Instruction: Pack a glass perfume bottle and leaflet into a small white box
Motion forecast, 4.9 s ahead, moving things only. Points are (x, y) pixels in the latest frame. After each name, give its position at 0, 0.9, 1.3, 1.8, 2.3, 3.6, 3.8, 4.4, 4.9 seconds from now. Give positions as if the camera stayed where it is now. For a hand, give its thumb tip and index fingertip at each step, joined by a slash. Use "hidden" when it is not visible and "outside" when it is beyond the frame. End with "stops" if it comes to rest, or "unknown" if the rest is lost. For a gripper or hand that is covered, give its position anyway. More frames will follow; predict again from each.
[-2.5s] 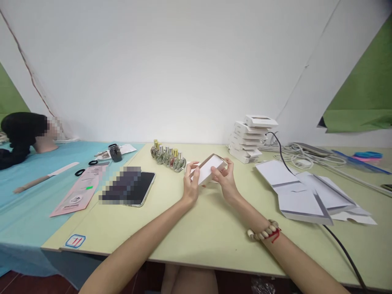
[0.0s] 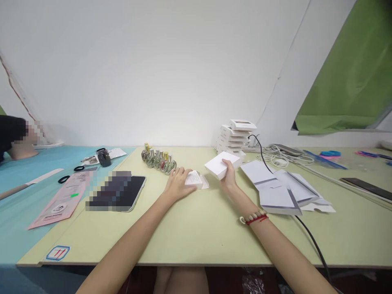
white cardboard box liner: (221, 164) (217, 162) (208, 157) (207, 160) (210, 159) (200, 167) (201, 167) hidden hidden
small white box with red picture: (195, 179) (194, 187) (196, 193) (197, 190) (197, 183) (194, 175) (195, 175) (194, 174) (191, 173)
left hand: (196, 189)/(192, 173) (197, 175)/(187, 167) (202, 181)/(198, 174) (202, 179)/(187, 166) (202, 181)/(189, 163) (198, 180)/(187, 161) (197, 179)/(195, 167) (193, 176)/(190, 170) (187, 173)/(187, 167)
right hand: (223, 160)/(221, 159) (226, 157)/(217, 158) (216, 159)/(218, 155) (215, 160)/(220, 147) (226, 157)/(226, 144) (210, 162)/(211, 159) (211, 163)/(211, 158) (210, 164)/(209, 160) (203, 172)/(199, 167)

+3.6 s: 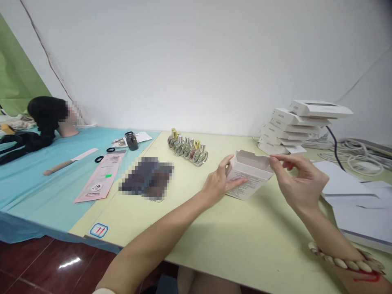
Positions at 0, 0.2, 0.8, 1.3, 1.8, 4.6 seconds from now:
small white box with red picture: (247, 178) (248, 178) (245, 176) (237, 173) (233, 172) (226, 173)
left hand: (246, 182)/(230, 156) (245, 181)/(241, 164) (240, 177)/(233, 167) (230, 171)/(229, 163) (230, 167)/(225, 167) (220, 160)/(213, 158)
right hand: (271, 162)/(273, 157) (270, 163)/(272, 156) (269, 164)/(269, 158) (256, 174)/(250, 167) (245, 178)/(247, 161) unknown

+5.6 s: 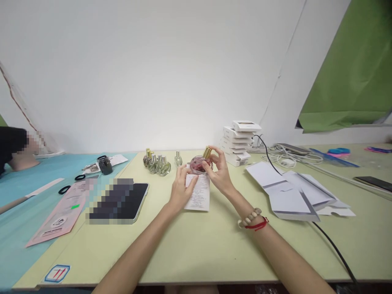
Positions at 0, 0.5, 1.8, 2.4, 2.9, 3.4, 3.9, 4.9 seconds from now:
small white box with red picture: (197, 192) (194, 189) (194, 187) (192, 185) (190, 183) stops
pink glass perfume bottle with gold cap: (200, 164) (197, 170) (194, 172) (191, 175) (190, 174) hidden hidden hidden
left hand: (196, 178)/(192, 175) (192, 181)/(185, 173) (190, 179)/(189, 173) (187, 179)/(187, 176) (188, 178)/(181, 166) (187, 176)/(184, 171) (186, 176)/(189, 170) (191, 177)/(192, 171)
right hand: (203, 164)/(210, 148) (198, 170)/(201, 154) (194, 172)/(193, 166) (203, 172)/(198, 167) (205, 172)/(198, 168) (204, 172)/(200, 169) (208, 170)/(203, 168) (201, 173)/(196, 167)

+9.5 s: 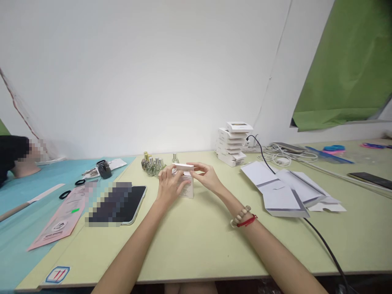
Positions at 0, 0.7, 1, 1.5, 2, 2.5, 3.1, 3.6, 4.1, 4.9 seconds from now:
small white box with red picture: (184, 182) (184, 183) (184, 183) (183, 183) (184, 183) (184, 183) (184, 178) (184, 178) (185, 178) (207, 163)
left hand: (188, 181)/(182, 175) (188, 179)/(182, 173) (188, 180)/(181, 174) (188, 180)/(179, 175) (187, 180)/(179, 173) (185, 180)/(177, 173) (186, 193)/(186, 182) (183, 181)/(170, 165) (178, 174)/(179, 168) (181, 185)/(177, 173)
right hand: (192, 173)/(187, 165) (191, 169)/(188, 167) (191, 171)/(188, 169) (191, 172)/(187, 170) (191, 175)/(187, 173) (190, 179)/(188, 176) (185, 193)/(192, 163) (189, 186)/(192, 165) (189, 180)/(190, 168) (211, 175)/(215, 163)

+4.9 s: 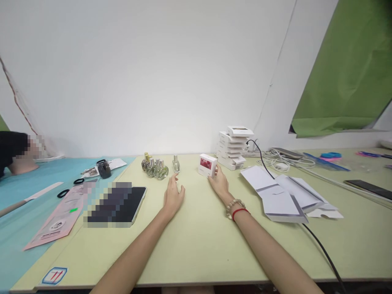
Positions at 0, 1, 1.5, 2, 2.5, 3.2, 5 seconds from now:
small white box with red picture: (208, 166) (205, 157) stops
small white box with dark yellow picture: (240, 131) (240, 131) (240, 131) (238, 125) (235, 119) (198, 172) (183, 185)
left hand: (181, 187)/(177, 175) (191, 194)/(196, 188) (190, 194)/(195, 188) (190, 194)/(195, 188) (190, 194)/(195, 188) (194, 192)/(189, 177) (176, 177)/(173, 169)
right hand: (211, 178)/(215, 166) (224, 146)/(227, 144) (245, 136)/(246, 137) unknown

